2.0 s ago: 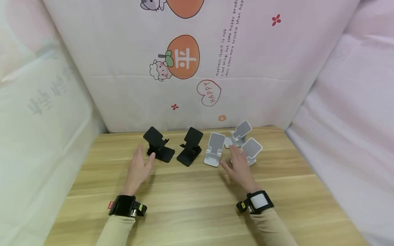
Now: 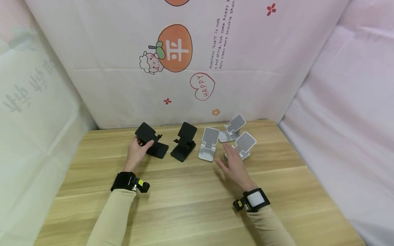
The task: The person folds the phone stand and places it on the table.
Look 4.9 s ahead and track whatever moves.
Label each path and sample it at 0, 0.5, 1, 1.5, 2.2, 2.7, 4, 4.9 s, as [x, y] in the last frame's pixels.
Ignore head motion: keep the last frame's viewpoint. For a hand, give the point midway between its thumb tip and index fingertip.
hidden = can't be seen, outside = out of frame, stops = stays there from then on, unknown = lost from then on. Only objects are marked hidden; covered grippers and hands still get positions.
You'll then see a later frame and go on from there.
black folding phone stand: [151, 141] [149, 140] [148, 132] [154, 127] [171, 141] [181, 156] [184, 167] [183, 168]
left hand: [151, 138] [149, 137] [148, 130] [155, 126] [171, 138] [181, 152] [185, 161] [185, 162]
right hand: [224, 153] [224, 153] [221, 153] [213, 155] [203, 158] [200, 159] [195, 169] [194, 170]

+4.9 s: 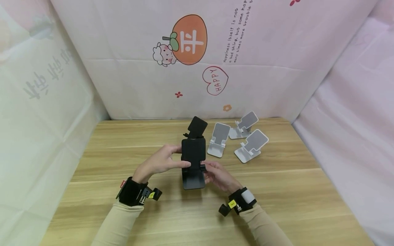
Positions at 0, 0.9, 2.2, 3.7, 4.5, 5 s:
left hand: [195, 158] [195, 159] [192, 157] [198, 150] [196, 151] [196, 153]

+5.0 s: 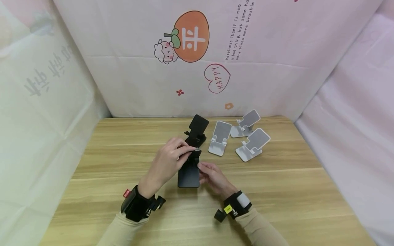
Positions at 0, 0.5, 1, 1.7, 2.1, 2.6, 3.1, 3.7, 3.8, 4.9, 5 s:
black folding phone stand: [190, 168] [196, 163] [196, 162] [196, 160] [195, 160] [195, 161] stops
left hand: [197, 152] [200, 161] [201, 164] [200, 166] [194, 157] [183, 147] [188, 155] [190, 158] stops
right hand: [200, 167] [203, 159] [204, 158] [205, 156] [206, 156] [207, 158] [205, 159] stops

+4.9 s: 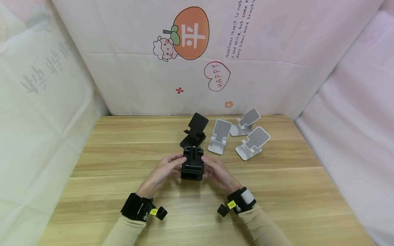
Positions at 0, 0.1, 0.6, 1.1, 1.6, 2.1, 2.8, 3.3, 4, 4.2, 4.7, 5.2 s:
black folding phone stand: [193, 163] [192, 162] [191, 162] [190, 163] [190, 164] [184, 161] [162, 160] [159, 163] [158, 162] [158, 163] [151, 157] [151, 157]
left hand: [190, 157] [190, 158] [190, 159] [189, 161] [188, 161] [179, 159] [152, 158] [151, 160] [150, 162] [150, 162] [150, 162] [150, 155]

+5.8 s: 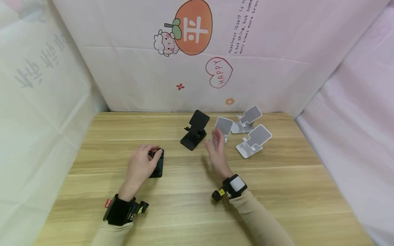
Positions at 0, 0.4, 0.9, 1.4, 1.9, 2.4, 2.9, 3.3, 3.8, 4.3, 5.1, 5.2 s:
black folding phone stand: [196, 130] [196, 130] [196, 129] [195, 130] [196, 130] [195, 132] [199, 131] [201, 132] [199, 138] [197, 153] [196, 160] [197, 160]
left hand: [164, 150] [173, 150] [177, 150] [180, 152] [182, 154] [179, 153] [173, 150] [174, 150] [178, 151] [185, 153] [190, 161] [191, 161]
right hand: [215, 134] [214, 126] [210, 121] [204, 121] [202, 122] [200, 124] [206, 123] [208, 123] [206, 129] [203, 144] [202, 151] [201, 151]

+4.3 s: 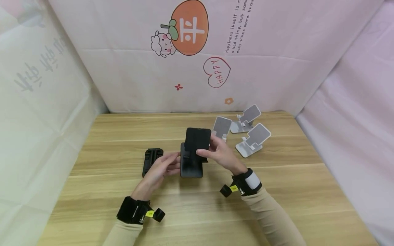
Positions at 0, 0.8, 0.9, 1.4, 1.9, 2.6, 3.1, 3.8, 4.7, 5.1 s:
black folding phone stand: [195, 152] [195, 160] [195, 160] [194, 161] [195, 163] [195, 163] stops
left hand: [184, 153] [189, 161] [189, 161] [189, 162] [190, 164] stops
right hand: [201, 144] [199, 150] [199, 151] [197, 152] [194, 153] stops

